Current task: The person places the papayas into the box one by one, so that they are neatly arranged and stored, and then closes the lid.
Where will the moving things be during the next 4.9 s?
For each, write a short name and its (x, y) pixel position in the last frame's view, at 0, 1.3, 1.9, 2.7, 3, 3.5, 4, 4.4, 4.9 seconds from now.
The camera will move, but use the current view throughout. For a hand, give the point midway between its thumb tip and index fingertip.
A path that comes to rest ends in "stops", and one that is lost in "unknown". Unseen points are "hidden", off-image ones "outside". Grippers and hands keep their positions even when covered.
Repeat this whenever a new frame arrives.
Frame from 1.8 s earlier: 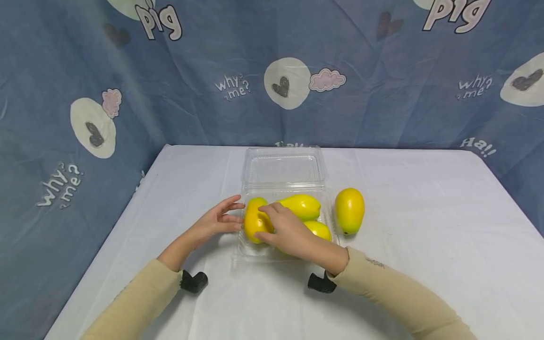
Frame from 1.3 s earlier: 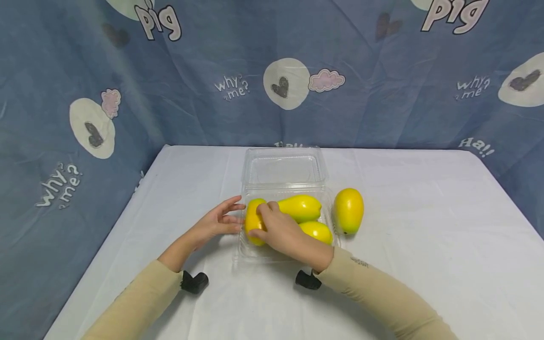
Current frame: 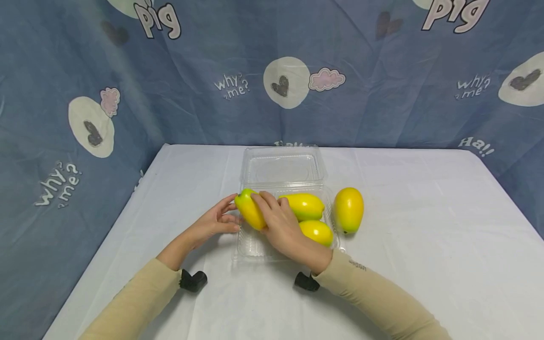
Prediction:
yellow papaya: (348, 210) (348, 210) (348, 210) (351, 206) (353, 198) (358, 191) (347, 193) (323, 200) (287, 216)
right hand: (249, 211) (254, 206) (324, 193) (345, 206) (347, 199) (350, 189) (337, 189) (314, 195) (278, 211)

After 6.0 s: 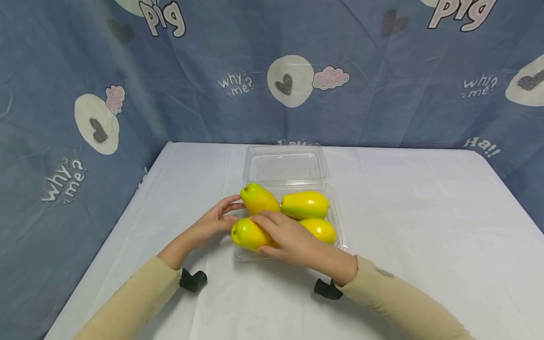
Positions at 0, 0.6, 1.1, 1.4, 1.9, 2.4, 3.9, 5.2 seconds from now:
left hand: (234, 207) (235, 207) (236, 207) (236, 207) (236, 203) (236, 207) (238, 208) (244, 194)
right hand: (248, 234) (248, 234) (253, 234) (268, 233) (303, 232) (307, 233) (314, 209) (308, 205)

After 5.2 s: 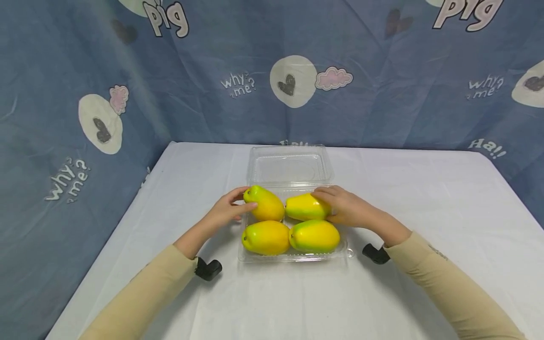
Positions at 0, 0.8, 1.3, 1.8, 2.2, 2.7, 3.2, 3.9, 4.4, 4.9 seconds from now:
clear plastic box with hinged lid: (292, 208) (292, 208) (292, 208) (292, 208) (292, 208) (292, 208) (291, 207) (291, 201) stops
left hand: (246, 195) (249, 200) (251, 205) (249, 203) (232, 189) (233, 175) (241, 175) (239, 165) (232, 147) (225, 153)
right hand: (310, 206) (314, 202) (312, 203) (313, 202) (325, 186) (327, 167) (322, 170) (324, 159) (328, 146) (340, 150)

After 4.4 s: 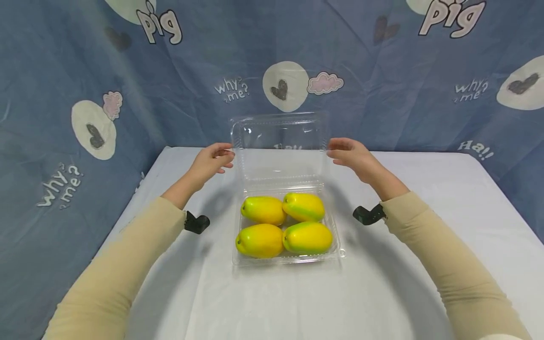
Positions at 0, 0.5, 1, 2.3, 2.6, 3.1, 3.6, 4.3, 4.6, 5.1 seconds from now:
clear plastic box with hinged lid: (284, 199) (284, 203) (285, 214) (287, 222) (287, 223) (287, 224) (287, 224) (293, 224) stops
left hand: (226, 151) (218, 157) (216, 185) (226, 240) (226, 245) (228, 242) (232, 254) (236, 257) (237, 256) (239, 249)
right hand: (320, 149) (331, 152) (341, 175) (344, 231) (338, 242) (337, 248) (332, 245) (334, 251) stops

